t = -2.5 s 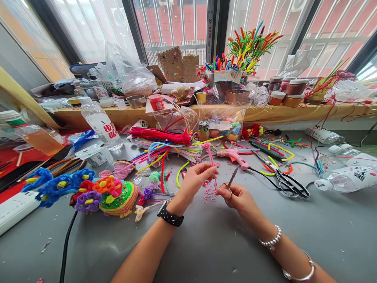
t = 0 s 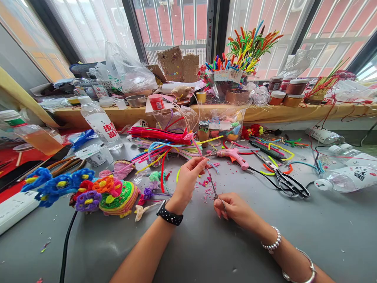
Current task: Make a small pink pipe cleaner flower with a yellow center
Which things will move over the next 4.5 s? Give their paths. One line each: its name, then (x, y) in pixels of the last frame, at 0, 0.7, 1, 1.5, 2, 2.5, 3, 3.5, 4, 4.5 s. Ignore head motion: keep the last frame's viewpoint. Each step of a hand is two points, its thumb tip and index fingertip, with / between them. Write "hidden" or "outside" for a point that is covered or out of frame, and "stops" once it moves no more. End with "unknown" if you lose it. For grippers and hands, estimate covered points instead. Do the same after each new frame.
pink pipe cleaner flower: (197, 147) (201, 150) (204, 152) (201, 150) (203, 151) (208, 154) (206, 154) (204, 152) stops
left hand: (207, 161)/(209, 161) (210, 162)/(211, 163) (213, 164)/(214, 166) (211, 162)/(212, 163) (211, 163)/(210, 167) (215, 165)/(216, 168) (214, 165)/(215, 168) (212, 163)/(212, 167) stops
right hand: (212, 199)/(220, 219) (218, 198)/(216, 215) (218, 200)/(218, 218) (216, 197)/(222, 215) (218, 201)/(216, 220) (221, 206)/(216, 225) (219, 206)/(220, 223) (215, 202)/(218, 222) stops

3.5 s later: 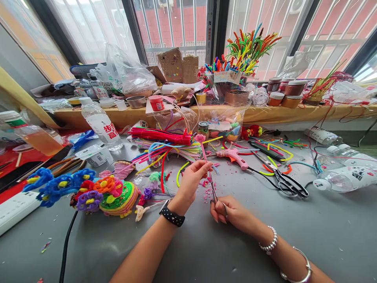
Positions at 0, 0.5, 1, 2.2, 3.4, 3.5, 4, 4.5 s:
right hand: (215, 201)/(217, 222) (214, 202)/(220, 221) (213, 201)/(221, 220) (217, 210)/(218, 227) (212, 205)/(219, 224) (211, 205)/(220, 223) (222, 199)/(212, 220) (216, 204)/(216, 223)

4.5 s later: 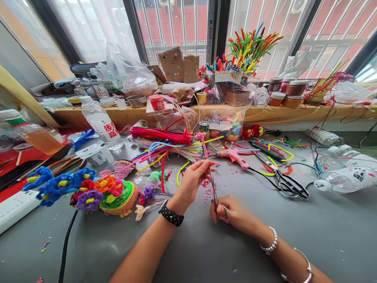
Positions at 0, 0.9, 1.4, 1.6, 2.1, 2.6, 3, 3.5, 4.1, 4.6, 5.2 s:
pink pipe cleaner flower: (205, 150) (202, 150) (204, 150) (205, 150) (203, 150) (206, 152) (211, 156) (207, 152) (210, 154) (205, 151) (206, 151)
right hand: (217, 204)/(216, 223) (216, 201)/(218, 222) (217, 202)/(219, 222) (216, 204)/(219, 222) (213, 201)/(222, 219) (220, 203)/(216, 223) (217, 205)/(218, 224) (213, 201)/(225, 220) (222, 207)/(217, 222) (215, 203)/(219, 222) (222, 201)/(216, 220)

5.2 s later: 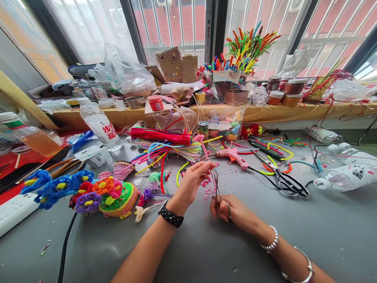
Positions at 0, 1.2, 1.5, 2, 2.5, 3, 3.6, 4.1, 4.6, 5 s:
pink pipe cleaner flower: (205, 151) (205, 151) (204, 151) (204, 151) (204, 150) (198, 149) stops
small metal scissors: (217, 189) (215, 194) (216, 194) (215, 191) (214, 197) (215, 193) (215, 190) (215, 190) (216, 193) (218, 190)
left hand: (210, 164)/(215, 166) (210, 163)/(216, 165) (209, 162)/(215, 165) (210, 163)/(214, 166) (209, 162)/(213, 164) (210, 163)/(210, 162) stops
right hand: (221, 202)/(216, 220) (216, 203)/(218, 225) (215, 201)/(223, 225) (220, 202)/(214, 226) (214, 204)/(216, 226) (215, 200)/(219, 223) (221, 200)/(213, 221) (219, 199)/(214, 222) (216, 200)/(219, 223) (216, 197)/(221, 220)

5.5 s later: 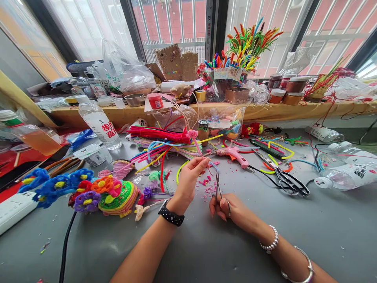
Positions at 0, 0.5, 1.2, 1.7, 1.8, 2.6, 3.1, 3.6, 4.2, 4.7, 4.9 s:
pink pipe cleaner flower: (198, 147) (203, 153) (203, 155) (204, 156) (204, 156) (202, 148) (203, 149) (198, 147) stops
small metal scissors: (218, 187) (216, 194) (216, 194) (216, 197) (215, 197) (219, 191) (216, 194) stops
right hand: (221, 199)/(214, 218) (219, 204)/(217, 222) (218, 204)/(219, 224) (215, 205)/(220, 225) (215, 205)/(220, 225) (223, 202)/(218, 221) (219, 206)/(216, 224) (218, 200)/(218, 221) (220, 202)/(216, 222) (218, 201)/(217, 222) (217, 201)/(217, 222)

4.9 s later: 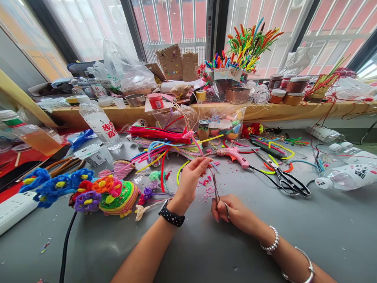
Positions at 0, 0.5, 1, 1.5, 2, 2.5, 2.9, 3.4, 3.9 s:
pink pipe cleaner flower: (198, 146) (197, 146) (197, 146) (199, 147) (214, 156) (200, 161) (197, 161) (207, 167) (210, 169)
small metal scissors: (217, 193) (216, 192) (216, 193) (222, 185) (231, 182) (228, 184) (226, 184) (216, 196) (216, 199)
left hand: (210, 161)/(211, 161) (209, 161)/(212, 160) (209, 160)/(211, 160) (210, 161)/(212, 162) (218, 168)/(222, 170) (198, 154)/(204, 155) (195, 153)/(201, 154) (206, 158)/(212, 161) (209, 159)/(215, 164)
right hand: (217, 201)/(218, 222) (217, 200)/(218, 222) (216, 201)/(219, 222) (218, 190)/(222, 212) (219, 187)/(216, 199) (216, 189)/(214, 203) (223, 189)/(219, 214) (217, 208)/(212, 227) (220, 211)/(215, 231)

